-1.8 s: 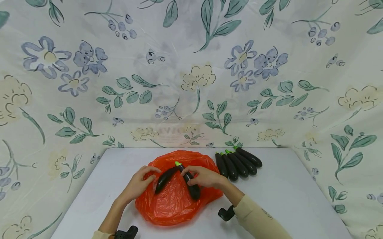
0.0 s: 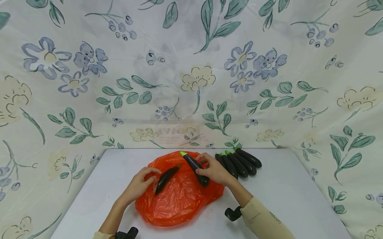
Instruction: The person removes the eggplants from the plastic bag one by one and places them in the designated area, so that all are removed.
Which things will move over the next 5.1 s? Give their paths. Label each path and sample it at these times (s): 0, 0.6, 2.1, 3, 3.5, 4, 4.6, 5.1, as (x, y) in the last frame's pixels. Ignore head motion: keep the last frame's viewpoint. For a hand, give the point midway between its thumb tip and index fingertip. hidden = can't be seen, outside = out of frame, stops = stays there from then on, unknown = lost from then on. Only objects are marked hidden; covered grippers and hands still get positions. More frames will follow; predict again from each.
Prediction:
dark eggplant with green stem: (197, 169) (201, 165) (212, 154) (226, 150) (235, 148) (244, 147) (250, 147) (252, 149)
right hand: (186, 165) (192, 159) (203, 151) (217, 148) (226, 146) (234, 146) (242, 146) (247, 147)

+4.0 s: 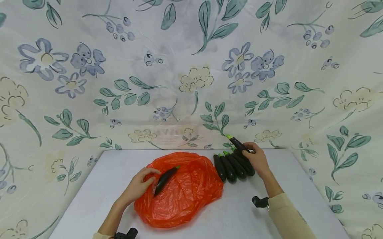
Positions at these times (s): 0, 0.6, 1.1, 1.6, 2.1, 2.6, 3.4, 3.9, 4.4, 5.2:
dark eggplant with green stem: (242, 148) (249, 148) (251, 149) (252, 152) (252, 153) (252, 154) (251, 157) (250, 158) (253, 159) (253, 159)
right hand: (233, 147) (241, 146) (245, 147) (247, 150) (247, 151) (250, 154) (247, 157) (247, 157) (250, 151) (216, 148)

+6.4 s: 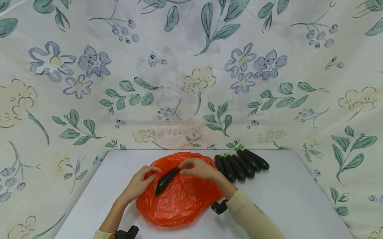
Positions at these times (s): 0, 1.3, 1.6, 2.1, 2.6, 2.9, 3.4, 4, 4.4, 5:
dark eggplant with green stem: (166, 180) (166, 181) (166, 181) (167, 181) (167, 182) (170, 184) (175, 185) (178, 184) (185, 183) (197, 183)
right hand: (171, 169) (158, 180) (155, 181) (157, 182) (156, 182) (158, 183) (162, 185) (165, 185) (172, 185) (184, 182)

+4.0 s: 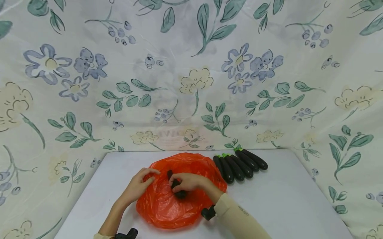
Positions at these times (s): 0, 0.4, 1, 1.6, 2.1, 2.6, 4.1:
dark eggplant with green stem: (177, 185) (183, 184) (196, 183) (206, 180) (214, 177) (222, 169) (255, 151)
right hand: (163, 187) (170, 187) (182, 183) (196, 178) (206, 178) (216, 169) (250, 152)

